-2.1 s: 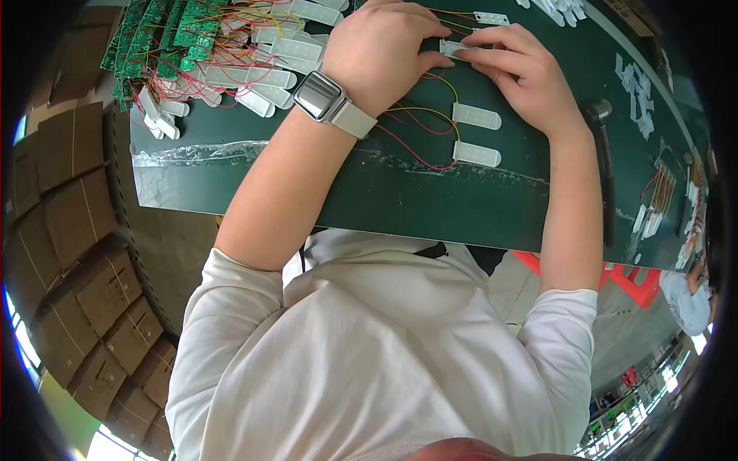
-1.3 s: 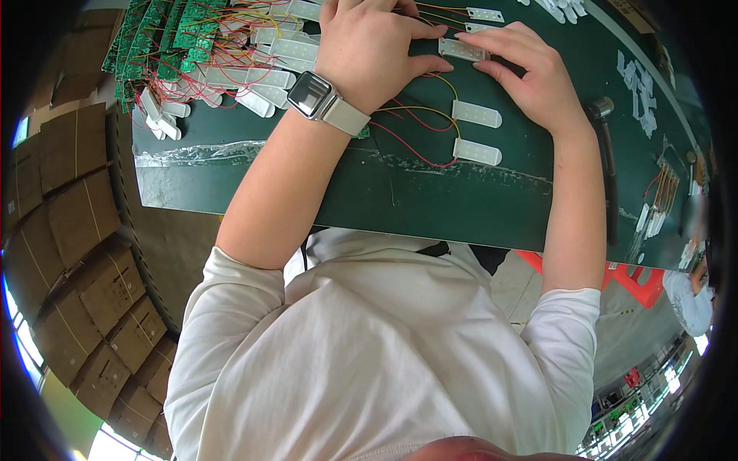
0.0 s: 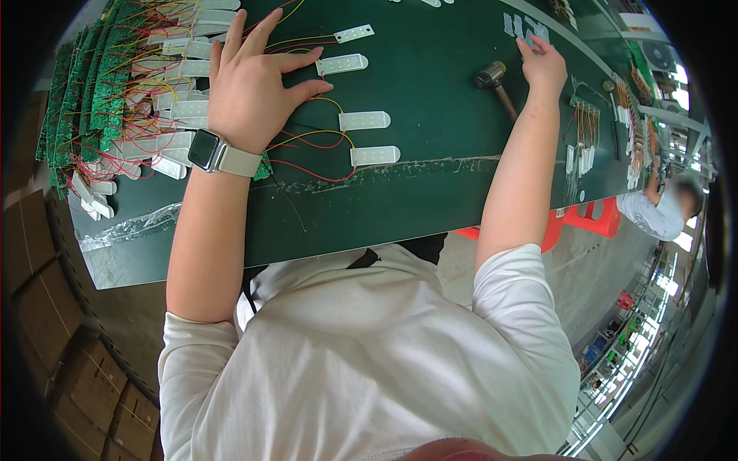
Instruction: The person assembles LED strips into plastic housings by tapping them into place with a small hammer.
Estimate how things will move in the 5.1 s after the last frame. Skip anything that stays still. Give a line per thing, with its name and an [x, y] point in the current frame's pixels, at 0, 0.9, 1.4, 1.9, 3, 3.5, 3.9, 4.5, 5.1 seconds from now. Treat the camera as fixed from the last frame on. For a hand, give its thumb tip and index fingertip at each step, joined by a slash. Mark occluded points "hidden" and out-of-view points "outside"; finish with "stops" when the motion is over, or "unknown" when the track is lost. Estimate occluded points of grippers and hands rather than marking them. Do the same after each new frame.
small hammer with black grip: [507, 106] [507, 106] [507, 106] [507, 106] [507, 106] [507, 106] [507, 106] [507, 106] [523, 116]
translucent plastic cover: hidden [502, 30] outside [401, 36] [349, 57] stops
right hand: [516, 39]/[531, 35] [499, 31]/[509, 29] [505, 1]/outside [400, 27]/[406, 15] [352, 67]/[358, 46] [348, 72]/[353, 50] [349, 71]/[353, 50] [352, 72]/[354, 47] [525, 149]/[539, 145]

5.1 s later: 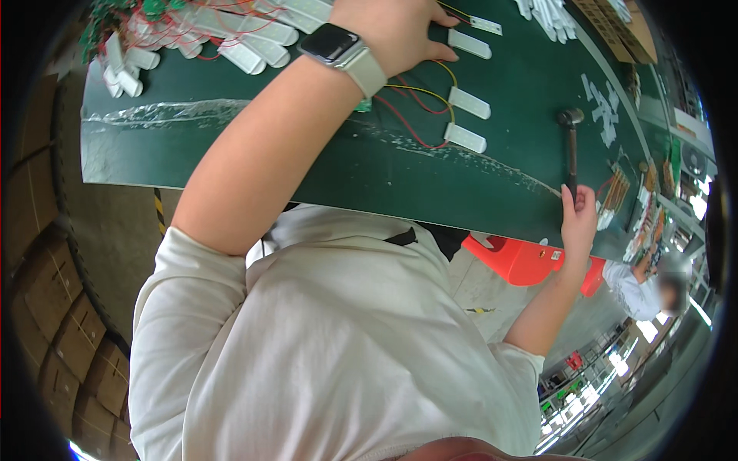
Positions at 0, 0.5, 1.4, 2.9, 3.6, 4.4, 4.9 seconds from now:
small hammer with black grip: [572, 158] [536, 115] [548, 116] hidden [576, 145] stops
white plastic housing with LED strip: [469, 44] [467, 44] hidden [461, 79] stops
translucent plastic cover: [469, 44] [467, 44] hidden [461, 79] stops
wired LED strip: [485, 25] [485, 25] [485, 25] [481, 32] [484, 39] [472, 35] [470, 37]
white plastic housing: hidden hidden hidden [523, 23] [494, 55] [473, 37] [471, 39]
right hand: [561, 186]/[572, 188] [537, 168]/[527, 155] [543, 162]/[539, 142] [531, 28]/[534, 20] [502, 56]/[500, 28] [483, 49]/[476, 32] [486, 53]/[472, 38]

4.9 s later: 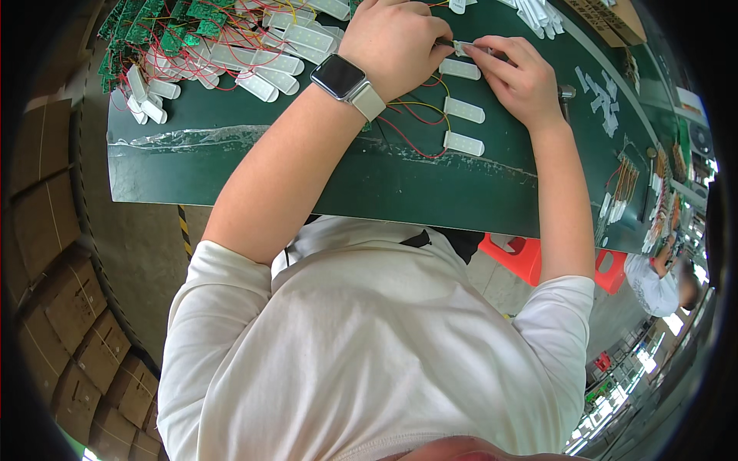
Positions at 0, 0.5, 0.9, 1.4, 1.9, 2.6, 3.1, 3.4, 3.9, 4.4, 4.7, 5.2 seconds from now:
wired LED strip: [464, 48] [456, 43] [447, 39] [445, 39] [444, 39] [443, 41] [456, 44] stops
white plastic housing: [466, 50] [458, 45] [450, 40] [447, 41] [447, 40] [446, 42] [456, 44] stops
left hand: [443, 45]/[441, 39] [436, 39]/[428, 36] [433, 41]/[432, 28] [433, 42]/[434, 23] [436, 47]/[433, 22] [430, 48]/[429, 19] [421, 50]/[422, 18] [421, 51]/[422, 17] [434, 50]/[433, 20] stops
right hand: [482, 61]/[466, 48] [474, 56]/[457, 44] [464, 51]/[449, 36] [460, 51]/[446, 37] [457, 50]/[446, 37] [460, 52]/[449, 39] [507, 45]/[509, 29] [592, 87]/[598, 80] [578, 78]/[578, 63] [580, 79]/[579, 59] [586, 68]/[585, 60] [511, 71]/[516, 60]

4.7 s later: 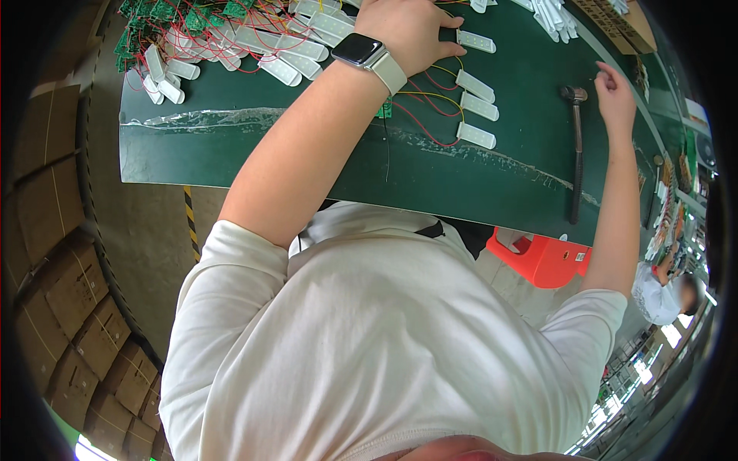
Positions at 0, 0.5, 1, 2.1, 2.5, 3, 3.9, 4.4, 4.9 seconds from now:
small hammer with black grip: [579, 143] [579, 143] [579, 143] [581, 146] [581, 146] [566, 104] [581, 104] [569, 92] [569, 92]
translucent plastic cover: hidden [521, 69] [479, 43] [475, 40] [477, 41] [475, 40] [471, 37] [469, 36] [477, 40]
right hand: [598, 73]/[597, 65] [526, 71]/[531, 61] [483, 54]/[484, 34] [517, 61]/[525, 37] [576, 186]/[584, 183] [564, 160]/[556, 144] [574, 140]/[583, 132] [474, 47]/[474, 30] [482, 49]/[483, 31]

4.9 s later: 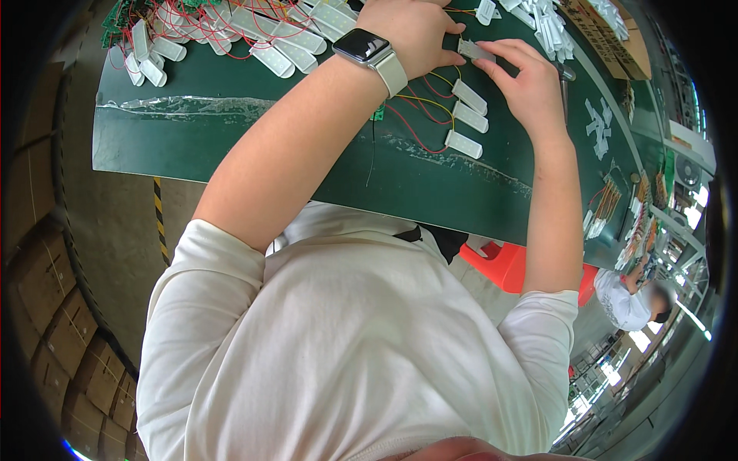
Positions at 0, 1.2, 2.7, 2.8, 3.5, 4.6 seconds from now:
small hammer with black grip: [565, 106] [572, 136] [552, 103] [540, 101] [581, 140] [574, 154]
white plastic housing: [476, 52] [474, 51] hidden hidden [474, 51] [454, 77]
translucent plastic cover: [476, 51] [474, 51] hidden hidden [474, 51] [454, 77]
right hand: [481, 60]/[484, 42] [560, 174]/[556, 164] [545, 162]/[545, 147] [539, 160]/[539, 146] [575, 180]/[583, 173] [488, 21]/[492, 19]

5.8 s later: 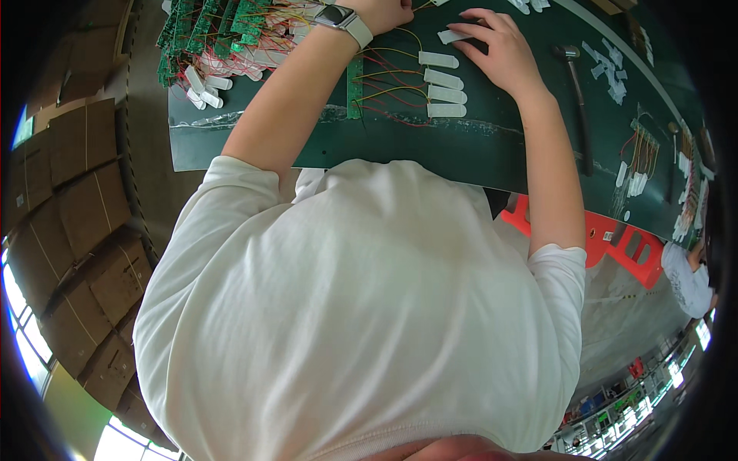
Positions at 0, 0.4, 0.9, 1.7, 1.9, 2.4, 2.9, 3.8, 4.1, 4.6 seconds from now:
wired LED strip: [441, 2] [444, 5] [454, 22] [459, 33] [462, 35] [460, 33] [460, 29] [465, 26] [463, 26] [448, 22]
white plastic housing: [454, 36] [465, 38] [462, 38] [462, 36] [464, 36] [463, 35] [465, 32] [468, 28] [466, 28] [450, 24]
left hand: [404, 7]/[400, 6] [407, 11]/[405, 5] [417, 19]/[411, 15] [432, 19]/[426, 14] [437, 20]/[432, 15] [438, 32]/[429, 30] [441, 25]/[436, 21] [447, 20]/[445, 13] [441, 24]/[440, 16] [434, 22]/[436, 9]
right hand: [460, 42]/[452, 25] [465, 44]/[464, 28] [462, 45]/[464, 28] [472, 44]/[472, 34] [474, 43]/[477, 35] [473, 44]/[476, 36] [472, 44]/[472, 30] [480, 42]/[477, 29] [480, 38]/[478, 28] [467, 34]/[462, 24]

